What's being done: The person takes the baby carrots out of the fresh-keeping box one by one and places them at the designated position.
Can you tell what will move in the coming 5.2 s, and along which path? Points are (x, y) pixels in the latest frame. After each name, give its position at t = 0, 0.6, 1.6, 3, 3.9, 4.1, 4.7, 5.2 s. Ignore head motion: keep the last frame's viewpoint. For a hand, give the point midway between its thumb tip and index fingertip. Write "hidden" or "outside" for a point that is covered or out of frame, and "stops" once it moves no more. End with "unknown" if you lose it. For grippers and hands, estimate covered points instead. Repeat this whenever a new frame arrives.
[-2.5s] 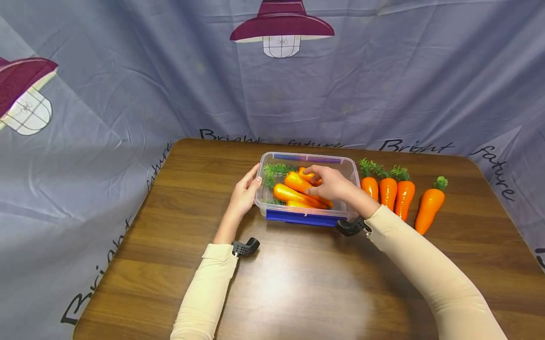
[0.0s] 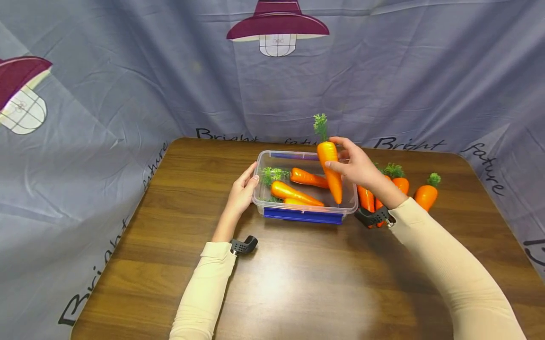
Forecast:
orange carrot with green top: (331, 170) (396, 184) (443, 206) (436, 204) (440, 206) (432, 204) stops
right hand: (334, 150) (402, 159) (458, 191) (452, 188) (452, 192) (446, 189) (450, 188) (442, 166)

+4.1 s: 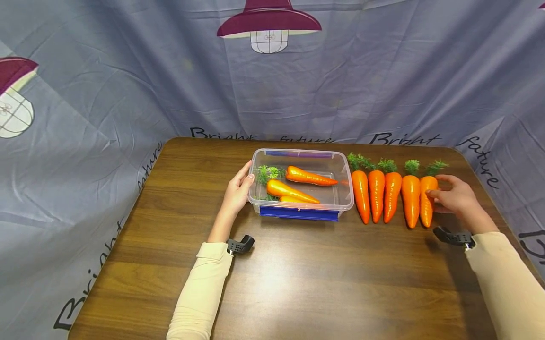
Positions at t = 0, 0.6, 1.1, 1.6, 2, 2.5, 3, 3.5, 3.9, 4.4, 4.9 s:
red-orange carrot with green top: (308, 177) (308, 177) (308, 177) (308, 177) (308, 177) (308, 177) (307, 178) (307, 178) (304, 176) (305, 169) (339, 162)
right hand: (442, 184) (445, 183) (437, 161) (350, 153) (313, 157) (301, 169) (299, 173) (299, 174) (296, 172) (297, 162) (332, 144)

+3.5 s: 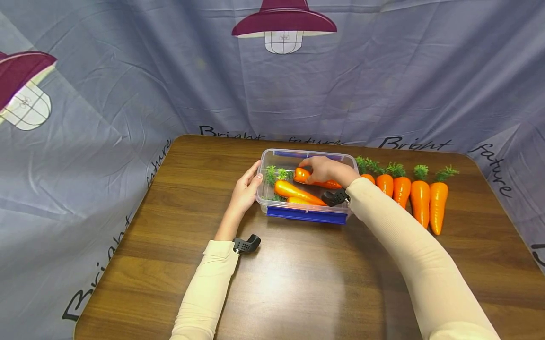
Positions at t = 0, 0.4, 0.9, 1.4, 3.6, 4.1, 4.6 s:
red-orange carrot with green top: (316, 179) (314, 178) (316, 171) (352, 165) (459, 208) stops
right hand: (308, 175) (305, 173) (307, 164) (343, 146) (473, 192) unknown

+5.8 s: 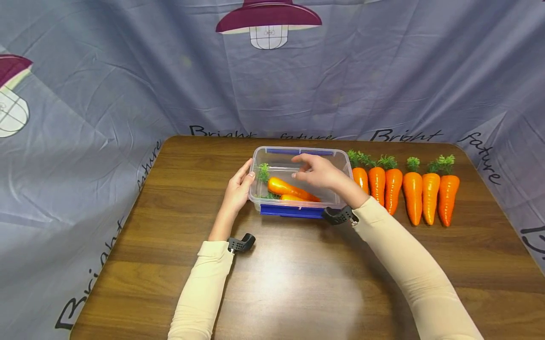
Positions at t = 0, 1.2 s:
right hand: (298, 168) (280, 184)

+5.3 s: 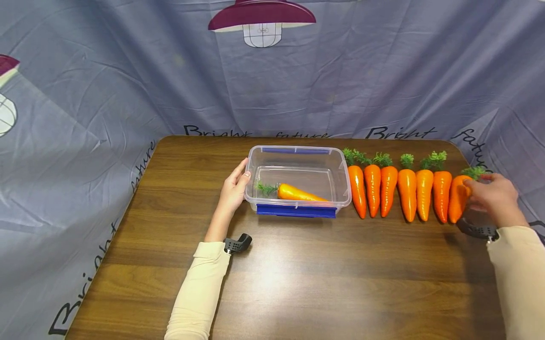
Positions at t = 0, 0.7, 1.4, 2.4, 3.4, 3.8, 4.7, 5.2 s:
orange carrot with green top: (300, 195) (300, 195) (300, 195) (298, 195) (306, 182) (342, 157) (391, 211) (417, 238)
right hand: (483, 179) (380, 143) (292, 174) (289, 192) (300, 169) (345, 134) unknown

